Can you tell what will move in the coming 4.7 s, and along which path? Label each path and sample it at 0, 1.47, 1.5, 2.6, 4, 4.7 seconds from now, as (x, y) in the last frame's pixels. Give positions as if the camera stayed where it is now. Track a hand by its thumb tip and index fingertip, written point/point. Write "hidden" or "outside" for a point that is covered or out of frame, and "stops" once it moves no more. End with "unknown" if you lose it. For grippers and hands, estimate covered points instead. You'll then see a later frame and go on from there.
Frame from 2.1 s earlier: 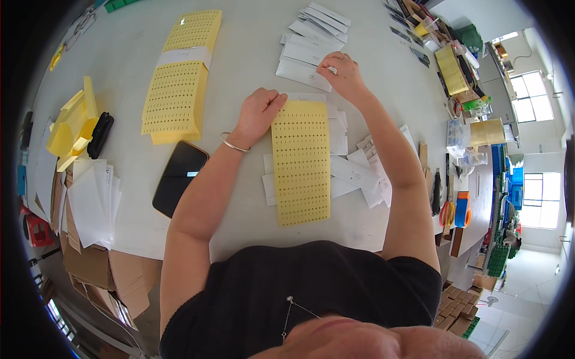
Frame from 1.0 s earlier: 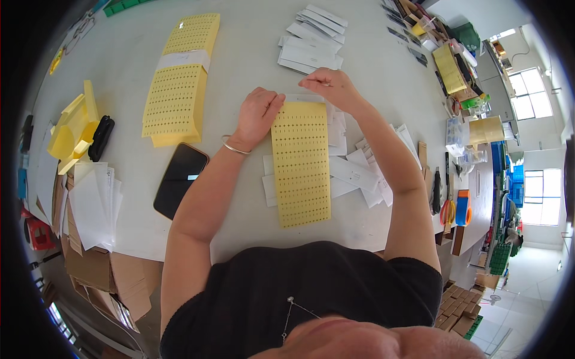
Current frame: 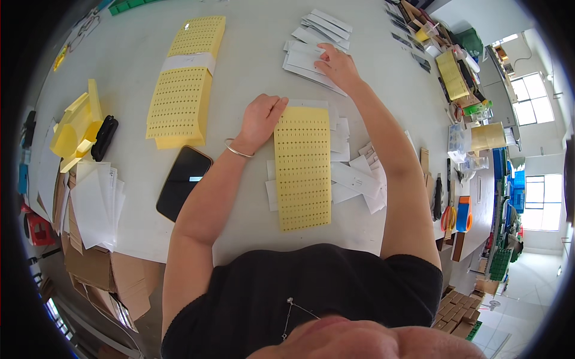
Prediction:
left hand: (285, 100)/(275, 110) (284, 97)/(273, 109) (283, 97)/(273, 110) (273, 91)/(270, 107) (284, 94)/(267, 112) (272, 91)/(263, 106)
right hand: (317, 65)/(318, 54) (326, 55)/(328, 55) (324, 55)/(324, 56) (281, 112)/(283, 106) (316, 89)/(317, 70) (326, 113)/(321, 94)

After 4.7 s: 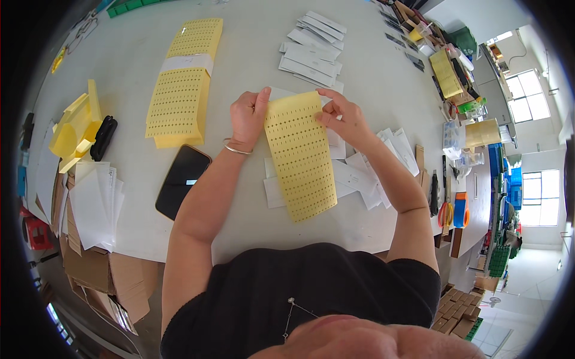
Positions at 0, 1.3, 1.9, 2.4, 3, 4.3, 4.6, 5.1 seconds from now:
left hand: (270, 91)/(260, 106) (282, 110)/(281, 101) (302, 103)/(293, 104) (301, 97)/(293, 99) stops
right hand: (322, 112)/(317, 93) (320, 111)/(325, 108) (327, 102)/(323, 99) (320, 92)/(321, 90) (312, 64)/(316, 53) (313, 69)/(314, 69) (312, 76)/(314, 60) (316, 95)/(314, 93)

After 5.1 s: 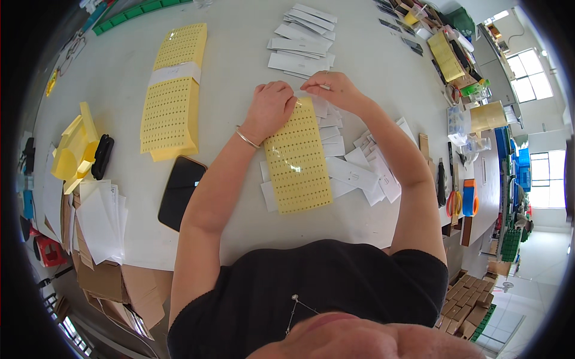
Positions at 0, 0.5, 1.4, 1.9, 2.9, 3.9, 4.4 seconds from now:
small white-backed solar panel: hidden hidden hidden hidden (296, 73) (303, 71) (310, 75)
right hand: (309, 91)/(307, 89) (306, 69)/(306, 69) (307, 90)/(304, 84) (297, 100)/(300, 97) (312, 81)/(312, 62) (304, 99)/(304, 94) (321, 68)/(321, 69)

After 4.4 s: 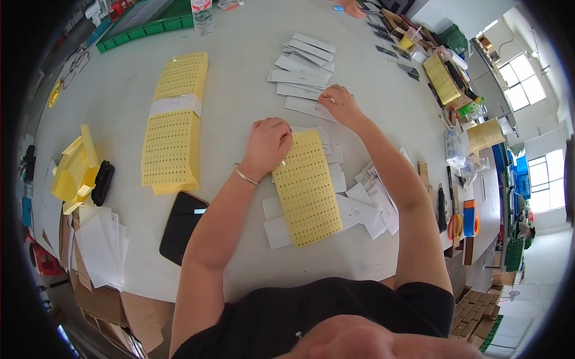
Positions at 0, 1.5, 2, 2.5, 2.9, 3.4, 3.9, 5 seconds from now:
pair of small white-backed solar panels: hidden (258, 60) (258, 60) (258, 60) (265, 53) (312, 75) (353, 104) (351, 125)
small white-backed solar panel: (309, 109) (300, 127) (295, 127) hidden hidden hidden hidden hidden
left hand: (286, 135)/(284, 138) (289, 136)/(287, 137) (289, 138)/(286, 139) (289, 137)/(288, 138) (290, 139)/(288, 139) (289, 138)/(287, 138) (286, 135)/(286, 133) (277, 105)/(282, 105)
right hand: (320, 101)/(319, 102) (319, 141)/(316, 134) (313, 129)/(308, 130) (271, 81)/(281, 56) (271, 66)/(272, 55) (336, 79)/(331, 81) (360, 108)/(354, 108) (345, 122)/(334, 120)

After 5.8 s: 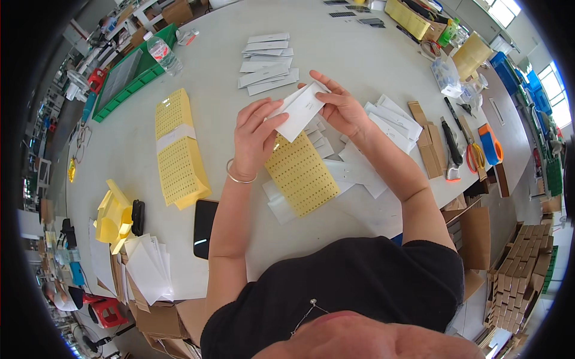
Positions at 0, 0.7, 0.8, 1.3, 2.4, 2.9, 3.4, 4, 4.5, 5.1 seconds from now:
black utility knife: (452, 144) (452, 144) (452, 144) (452, 144) (452, 144) (452, 144) (452, 144) (452, 131) (371, 145) (350, 159)
pair of small white-backed solar panels: (297, 110) (294, 105) (291, 106) (289, 105) (275, 113) (292, 114) (308, 120) (311, 131) (314, 140) (323, 155)
left hand: (272, 124)/(284, 114) (253, 106)/(281, 106) (255, 106)/(281, 105) (274, 113)/(277, 107) (252, 106)/(259, 110) (286, 121)/(287, 115) (289, 123)/(291, 117) (294, 125)/(300, 117) (297, 126)/(308, 121) (308, 132)/(313, 142)
right hand: (319, 90)/(307, 76) (320, 89)/(316, 63) (319, 89)/(314, 64) (318, 91)/(310, 71) (299, 118)/(290, 105) (299, 131)/(292, 115) (412, 131)/(412, 117) (449, 137)/(456, 134) (371, 155)/(370, 130) (359, 170)/(354, 146)

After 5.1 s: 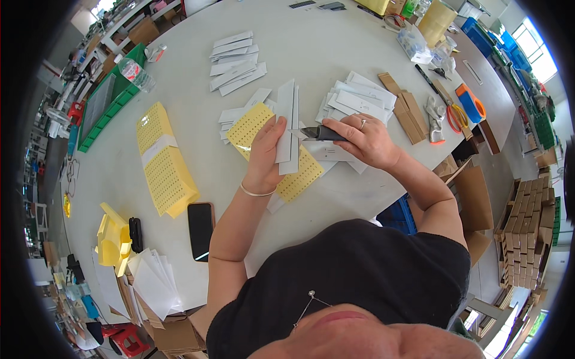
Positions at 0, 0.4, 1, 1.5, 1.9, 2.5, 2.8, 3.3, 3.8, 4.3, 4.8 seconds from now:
black utility knife: (323, 134) (328, 116) (345, 83) (347, 70) (342, 75) (339, 103) (350, 89) (358, 95) (411, 95) (414, 104) (414, 104)
pair of small white-backed solar panels: (287, 127) (291, 130) (305, 138) (305, 129) (302, 133) (294, 135) (300, 138) (301, 134) (297, 137) (290, 128) (276, 115)
left hand: (279, 116)/(285, 125) (282, 119)/(291, 126) (296, 131)/(306, 120) (296, 130)/(307, 124) (299, 129)/(303, 123) (293, 134)/(302, 125) (299, 135)/(308, 128) (302, 138)/(305, 125) (299, 131)/(298, 120) (281, 117)/(285, 111) (267, 112)/(273, 107)
right hand: (337, 144)/(326, 121) (341, 127)/(332, 104) (334, 97)/(330, 80) (331, 90)/(328, 73) (332, 92)/(328, 77) (342, 113)/(340, 95) (352, 101)/(354, 86) (363, 107)/(365, 90) (414, 103)/(418, 96) (323, 135)/(318, 115) (292, 117)/(290, 113)

